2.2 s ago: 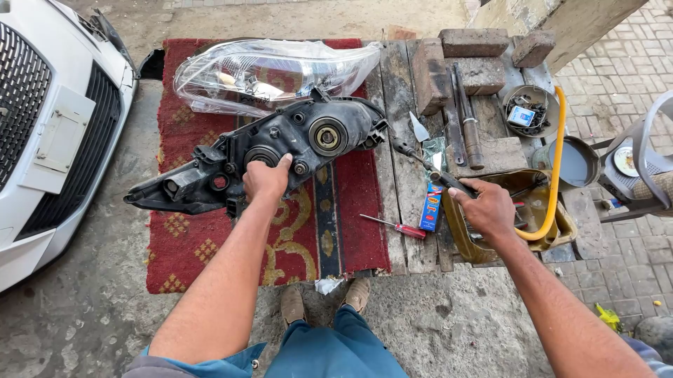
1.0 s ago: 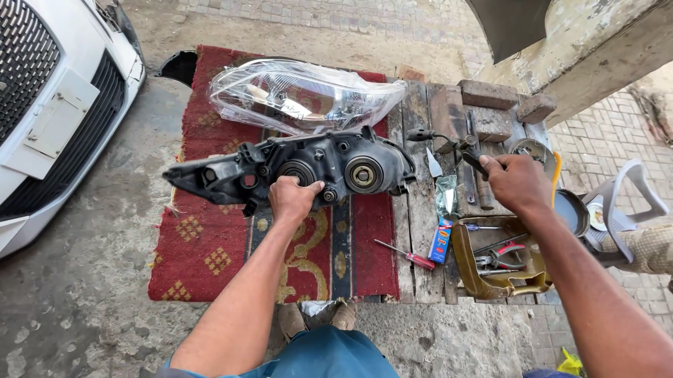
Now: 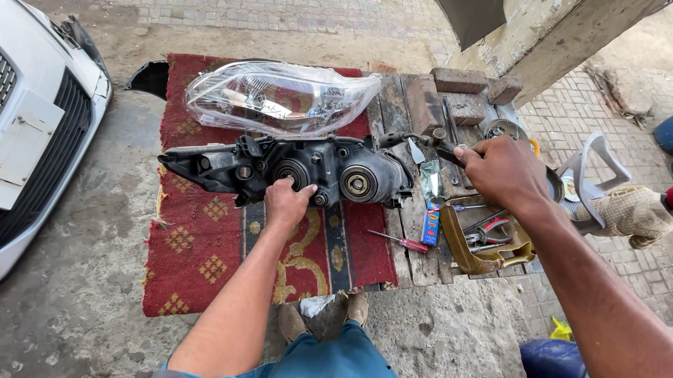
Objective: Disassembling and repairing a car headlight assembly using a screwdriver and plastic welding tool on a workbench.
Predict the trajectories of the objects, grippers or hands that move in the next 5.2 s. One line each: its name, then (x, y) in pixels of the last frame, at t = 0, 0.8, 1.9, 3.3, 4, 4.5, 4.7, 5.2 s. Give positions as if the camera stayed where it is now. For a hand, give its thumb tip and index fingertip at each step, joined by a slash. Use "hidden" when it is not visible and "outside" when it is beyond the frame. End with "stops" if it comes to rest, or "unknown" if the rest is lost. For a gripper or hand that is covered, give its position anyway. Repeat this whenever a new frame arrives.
gas torch with yellow hose: (442, 149) (374, 141) (294, 149) (286, 145) (382, 143) (396, 149) (415, 153) (431, 157)
right hand: (454, 149)/(474, 185) (396, 148)/(396, 145) (314, 163)/(314, 152) (312, 161)/(309, 150) (401, 150)/(402, 143) (412, 157)/(411, 153) (428, 163)/(428, 161) (445, 171)/(445, 166)

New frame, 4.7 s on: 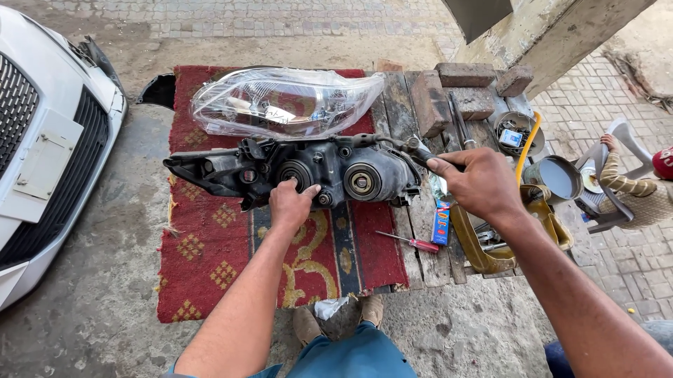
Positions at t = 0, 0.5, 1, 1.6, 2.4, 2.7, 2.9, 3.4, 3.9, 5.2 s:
black headlight housing: (293, 171) (294, 170) (294, 168) (295, 165) (296, 159) stops
gas torch with yellow hose: (416, 152) (435, 155) (466, 174) (481, 190) (481, 234) (461, 242) (446, 243) (400, 240) (375, 246) (461, 243)
left hand: (316, 185)/(295, 181) (318, 186)/(296, 180) (316, 181)/(294, 177) (319, 181)/(294, 176) (316, 170)/(290, 167) (321, 169)/(297, 166) (322, 171)/(298, 169) (322, 169)/(299, 174) stops
right hand: (430, 162)/(431, 159) (450, 169)/(450, 164) (479, 186)/(479, 183) (491, 208)/(498, 196) (507, 256)/(506, 233) (483, 263)/(482, 239) (468, 262)/(467, 240) (420, 259)/(419, 238) (396, 262)/(394, 242) (483, 267)/(485, 246)

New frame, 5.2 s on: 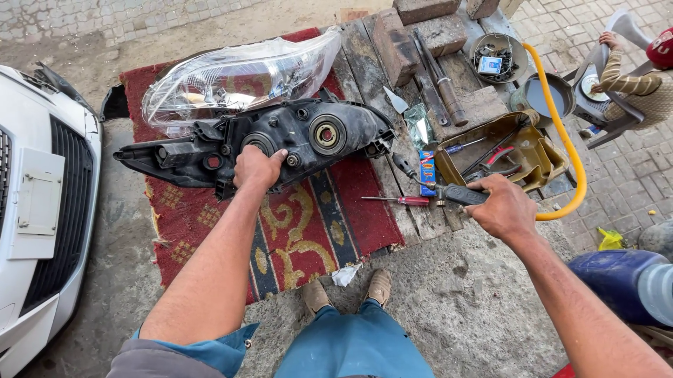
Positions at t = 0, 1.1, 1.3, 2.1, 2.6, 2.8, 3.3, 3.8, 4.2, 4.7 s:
black headlight housing: (259, 142) (258, 143) (258, 143) (260, 152) (263, 152) stops
gas torch with yellow hose: (442, 191) (421, 198) (402, 197) (357, 225) (343, 229) (331, 236) (316, 234) (316, 235) (319, 234) (336, 232)
left hand: (280, 149)/(262, 162) (281, 149)/(262, 162) (281, 149)/(263, 163) (282, 145)/(258, 157) (285, 151)/(263, 163) stops
right hand: (467, 211)/(467, 188) (447, 211)/(442, 191) (428, 211)/(423, 192) (387, 236)/(380, 217) (372, 241)/(363, 221) (360, 247)/(351, 227) (346, 245)/(339, 221) (347, 248)/(341, 224) (348, 247)/(342, 223) (362, 246)/(357, 222)

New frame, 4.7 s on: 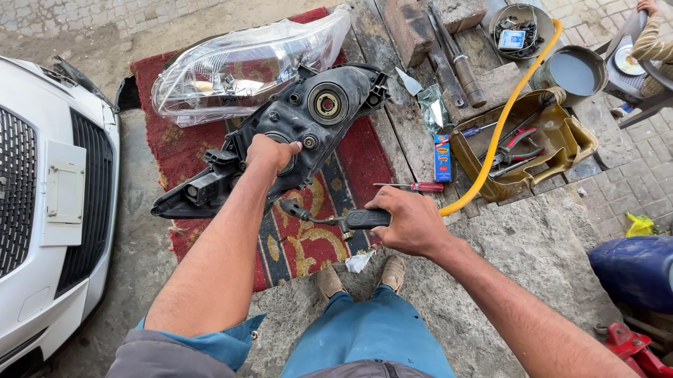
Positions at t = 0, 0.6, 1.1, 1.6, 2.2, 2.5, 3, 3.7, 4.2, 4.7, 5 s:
black headlight housing: (277, 142) (277, 144) (276, 145) (278, 144) (279, 147) (279, 148) (276, 147) (254, 122) (260, 67) (274, 53) (281, 55)
gas torch with yellow hose: (346, 220) (365, 214) (364, 214) (379, 194) (444, 148) (468, 118) (473, 77) (452, 74) (446, 66) (450, 15) outside
left hand: (297, 141)/(271, 150) (299, 146)/(275, 154) (299, 147)/(278, 156) (297, 151)/(278, 160) (302, 156)/(279, 163) (303, 156)/(279, 163) (306, 156)/(277, 161) (293, 136)/(261, 146) (269, 106)/(266, 110) (292, 100)/(285, 93) (302, 101)/(294, 96)
right hand: (373, 235)/(368, 210) (390, 229)/(387, 207) (389, 228)/(386, 207) (404, 212)/(401, 191) (463, 165)/(466, 148) (483, 129)/(488, 122) (493, 79)/(519, 106) (476, 79)/(493, 111) (476, 72)/(480, 79) (492, 32)/(495, 21) outside

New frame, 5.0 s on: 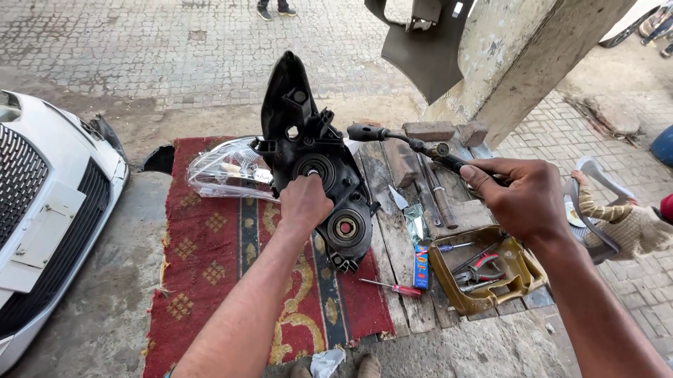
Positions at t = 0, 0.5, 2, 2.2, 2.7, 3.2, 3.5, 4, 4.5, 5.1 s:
black headlight housing: (313, 166) (319, 170) (309, 172) (311, 171) (310, 172) (296, 169) (304, 187) (309, 239) (314, 245) (315, 249)
gas torch with yellow hose: (442, 156) (435, 129) (401, 109) (388, 124) (386, 127) (444, 133) (487, 147) (481, 215) (479, 237) (476, 241)
left hand: (321, 200)/(316, 195) (329, 202)/(325, 202) (324, 206)/(322, 206) (329, 206)/(325, 205) (326, 207)/(324, 208) (303, 194)/(302, 193) (288, 203)/(299, 198) (325, 252)/(318, 245) (332, 252)/(332, 248) (331, 253)/(332, 247)
right hand: (466, 173)/(466, 163) (463, 147)/(465, 133) (443, 134)/(438, 107) (428, 148)/(427, 121) (423, 154)/(422, 125) (474, 157)/(478, 136) (513, 170)/(518, 160) (503, 236)/(509, 227) (497, 247)/(503, 248) (495, 251)/(500, 246)

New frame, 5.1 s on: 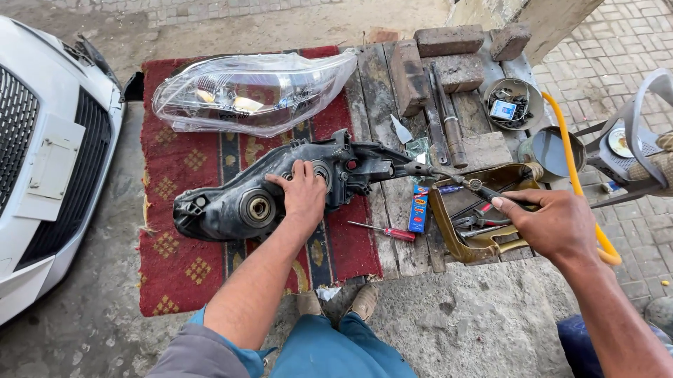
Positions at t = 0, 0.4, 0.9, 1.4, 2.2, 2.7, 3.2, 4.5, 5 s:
gas torch with yellow hose: (476, 187) (481, 185) (477, 199) (460, 212) (441, 217) (409, 221) (410, 220) (472, 185) (434, 164)
right hand: (496, 201)/(505, 193) (503, 197)/(513, 192) (500, 211)/(508, 207) (486, 229)/(490, 219) (464, 228)/(472, 220) (436, 234)/(439, 224) (435, 234)/(438, 222) (492, 197)/(501, 198) (454, 173)/(456, 174)

